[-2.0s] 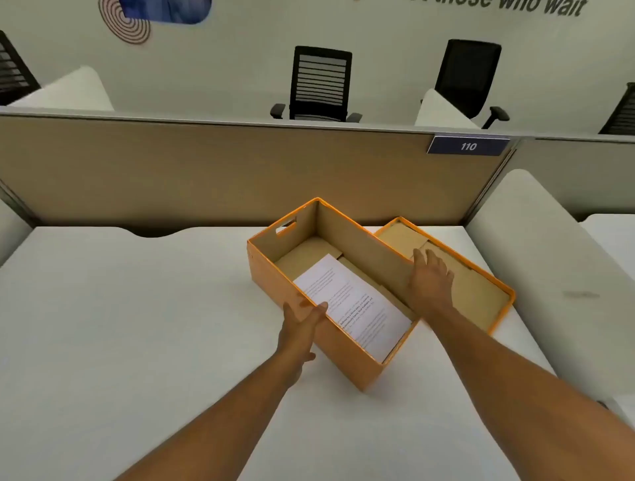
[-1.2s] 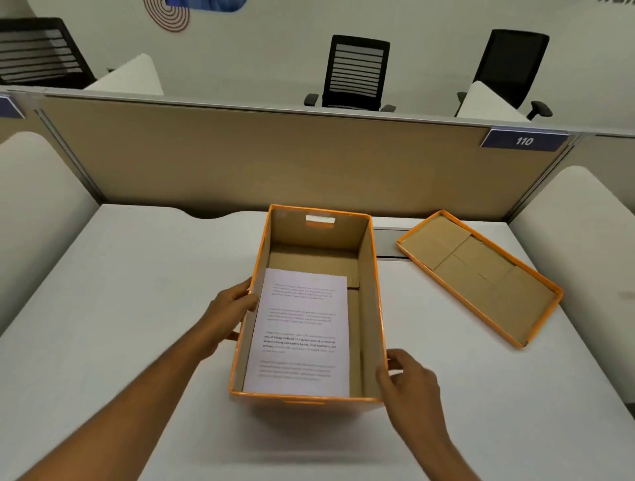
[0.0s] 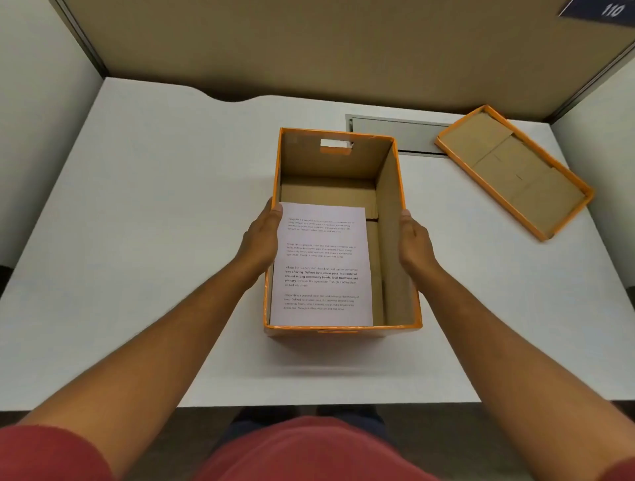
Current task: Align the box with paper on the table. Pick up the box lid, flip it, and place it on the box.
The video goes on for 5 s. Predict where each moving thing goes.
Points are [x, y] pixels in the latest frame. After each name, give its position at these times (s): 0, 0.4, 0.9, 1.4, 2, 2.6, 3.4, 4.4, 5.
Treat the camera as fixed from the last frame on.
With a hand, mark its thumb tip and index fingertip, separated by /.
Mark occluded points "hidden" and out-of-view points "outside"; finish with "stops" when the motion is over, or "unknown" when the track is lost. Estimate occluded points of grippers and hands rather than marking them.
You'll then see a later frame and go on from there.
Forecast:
orange cardboard box with paper inside: [339, 233] [336, 250] [334, 258] [350, 259] [357, 269] [346, 271] stops
orange box lid: [514, 172] [514, 172] [514, 172] [514, 172] [514, 172] [514, 172] [504, 200] [480, 266] [489, 243]
left hand: [279, 205]/[280, 201] [274, 223]/[273, 215] [268, 234]/[267, 225] [286, 229]/[283, 220] [292, 239]/[290, 229] [403, 268]/[397, 233] [486, 270]/[471, 250] [506, 312]/[491, 284] [601, 249]/[574, 231]
right hand: [406, 211]/[395, 219] [404, 229]/[396, 234] [402, 239]/[393, 245] [417, 237]/[412, 239] [425, 248]/[412, 258] [454, 242]/[454, 237] [509, 281]/[509, 264] [555, 279]/[569, 261] outside/[624, 226]

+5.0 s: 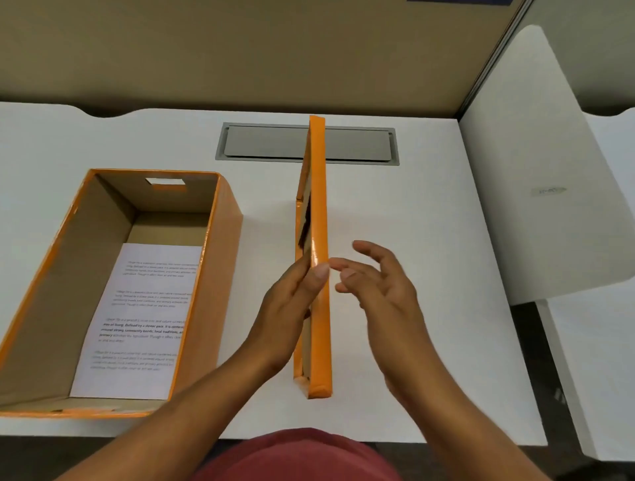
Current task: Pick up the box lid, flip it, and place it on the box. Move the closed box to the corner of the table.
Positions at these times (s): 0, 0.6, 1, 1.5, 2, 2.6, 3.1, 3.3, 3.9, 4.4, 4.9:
orange box lid: [315, 256] [300, 261] [245, 246] [117, 271] [127, 280] [106, 283] [99, 292] [103, 292] [132, 286] [167, 286] [149, 284]
left hand: [324, 267]/[328, 244] [284, 288]/[289, 256] [163, 244]/[149, 206] [2, 252]/[20, 250] [23, 260]/[39, 255] [1, 336]/[43, 287] outside/[26, 328] outside/[21, 329] [20, 262]/[11, 221] [85, 191]/[91, 165] [70, 229]/[50, 196]
right hand: [348, 264]/[352, 239] [349, 282]/[342, 285] [310, 253]/[317, 240] [151, 268]/[181, 247] [166, 279]/[195, 260] [126, 333]/[188, 304] [116, 393]/[174, 341] [118, 398]/[176, 341] [144, 279]/[189, 231] [172, 200]/[195, 176] [158, 241]/[198, 204]

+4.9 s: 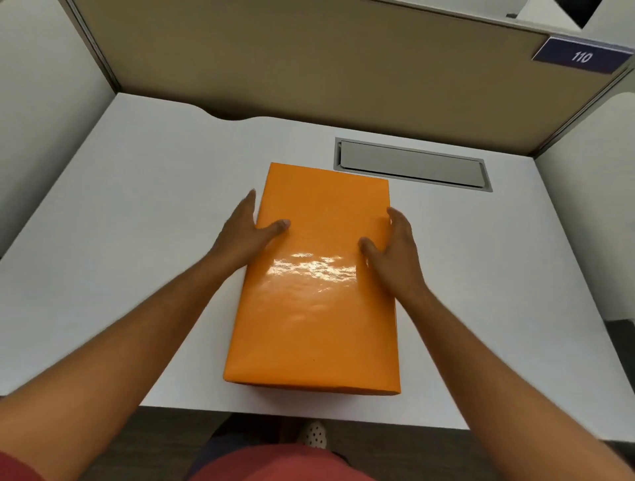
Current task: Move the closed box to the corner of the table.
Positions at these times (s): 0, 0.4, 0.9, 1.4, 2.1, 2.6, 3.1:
orange cardboard box with paper inside: hidden hidden hidden [125, 281] [58, 255] [76, 222] [93, 187]
orange box lid: [319, 276] [320, 280] [314, 278] [127, 174] [55, 156] [59, 118] [72, 91]
left hand: [289, 219]/[253, 189] [300, 279]/[266, 256] [288, 276]/[263, 262] [89, 167]/[93, 169] [25, 158]/outside [51, 152]/[56, 134] [63, 116]/[64, 103]
right hand: [363, 237]/[391, 209] [344, 300]/[385, 271] [334, 297]/[366, 278] [140, 189]/[198, 188] [70, 171]/[134, 144] [62, 164]/[96, 142] [77, 130]/[108, 112]

